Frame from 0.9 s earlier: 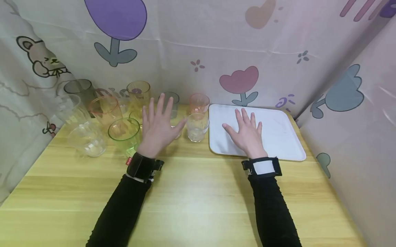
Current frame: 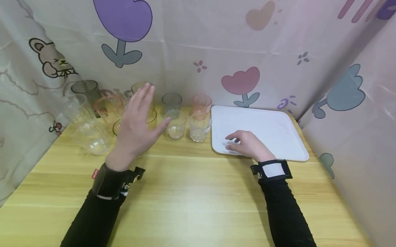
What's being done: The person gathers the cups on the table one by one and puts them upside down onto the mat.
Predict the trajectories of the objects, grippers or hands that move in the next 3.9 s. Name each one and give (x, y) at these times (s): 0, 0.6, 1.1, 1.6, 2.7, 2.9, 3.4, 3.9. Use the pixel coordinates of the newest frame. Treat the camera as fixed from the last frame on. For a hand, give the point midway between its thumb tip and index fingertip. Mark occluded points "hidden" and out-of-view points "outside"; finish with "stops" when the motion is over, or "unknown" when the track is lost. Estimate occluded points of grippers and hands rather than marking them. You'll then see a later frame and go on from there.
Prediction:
green translucent cup: (121, 131) (121, 131) (130, 135) (130, 135) (154, 120) (161, 110) (178, 105) (187, 105)
left hand: (162, 101) (127, 123) (126, 130) (131, 132) (148, 108) (153, 103) (165, 98) (178, 98)
right hand: (230, 144) (233, 155) (233, 156) (233, 156) (223, 127) (217, 121) (199, 110) (206, 105)

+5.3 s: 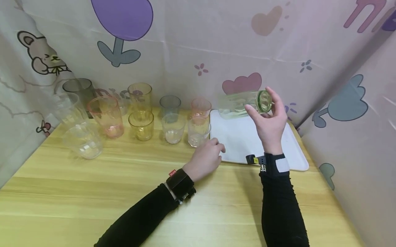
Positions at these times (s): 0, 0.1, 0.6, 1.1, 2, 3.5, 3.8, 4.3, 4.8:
green translucent cup: (245, 104) (247, 107) (264, 110) (277, 114) (284, 118) (287, 116) stops
left hand: (225, 156) (223, 157) (219, 159) (219, 160) (220, 160) (220, 151) (202, 142) (144, 120) (84, 120)
right hand: (262, 97) (261, 98) (273, 96) (288, 100) (298, 103) (230, 136) (223, 149) (221, 159) (221, 161)

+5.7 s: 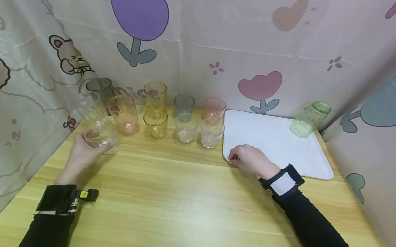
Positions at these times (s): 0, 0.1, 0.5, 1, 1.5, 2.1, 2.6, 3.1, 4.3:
clear faceted cup: (102, 137) (102, 137) (101, 134) (100, 123) (134, 114) (183, 113) (199, 110) (203, 112) (236, 102)
left hand: (99, 136) (101, 137) (99, 134) (97, 121) (133, 113) (182, 108) (199, 106) (205, 105) (215, 117)
right hand: (234, 163) (234, 163) (234, 163) (234, 163) (234, 163) (232, 161) (233, 121) (214, 112) (252, 99)

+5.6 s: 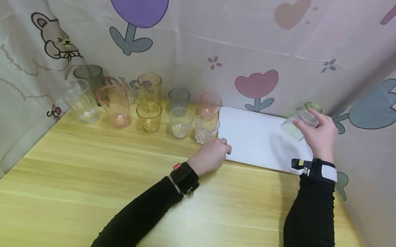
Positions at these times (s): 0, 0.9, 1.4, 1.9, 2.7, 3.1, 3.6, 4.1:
clear faceted cup: (299, 125) (302, 139) (302, 140) (302, 141) (311, 141) stops
left hand: (229, 156) (228, 158) (227, 158) (227, 158) (236, 145) (227, 120) (191, 109) (152, 105)
right hand: (309, 114) (312, 127) (314, 130) (317, 126) (285, 105) (258, 115) (230, 137) (222, 153)

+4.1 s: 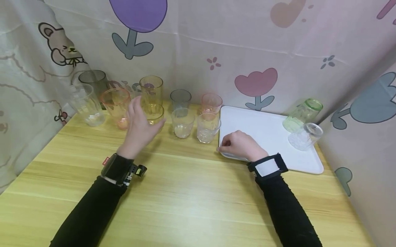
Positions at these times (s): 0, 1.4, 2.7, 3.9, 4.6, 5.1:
short amber translucent cup: (153, 116) (152, 116) (167, 105) (198, 122) (245, 108) (265, 115)
left hand: (154, 107) (154, 118) (167, 103) (197, 119) (226, 139) (232, 154)
right hand: (224, 151) (223, 155) (218, 141) (210, 126) (255, 102) (272, 106)

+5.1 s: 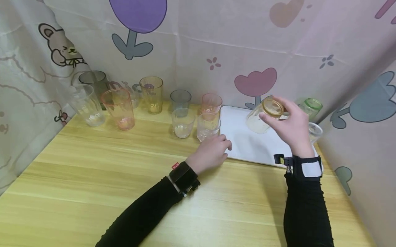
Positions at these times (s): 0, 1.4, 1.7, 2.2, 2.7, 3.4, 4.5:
short amber translucent cup: (265, 115) (302, 152) (305, 153) (307, 155) (314, 155) stops
left hand: (232, 153) (229, 155) (229, 156) (229, 155) (230, 157) (228, 130) (180, 113)
right hand: (272, 106) (319, 141) (323, 143) (325, 143) (333, 124) (278, 113) (225, 148)

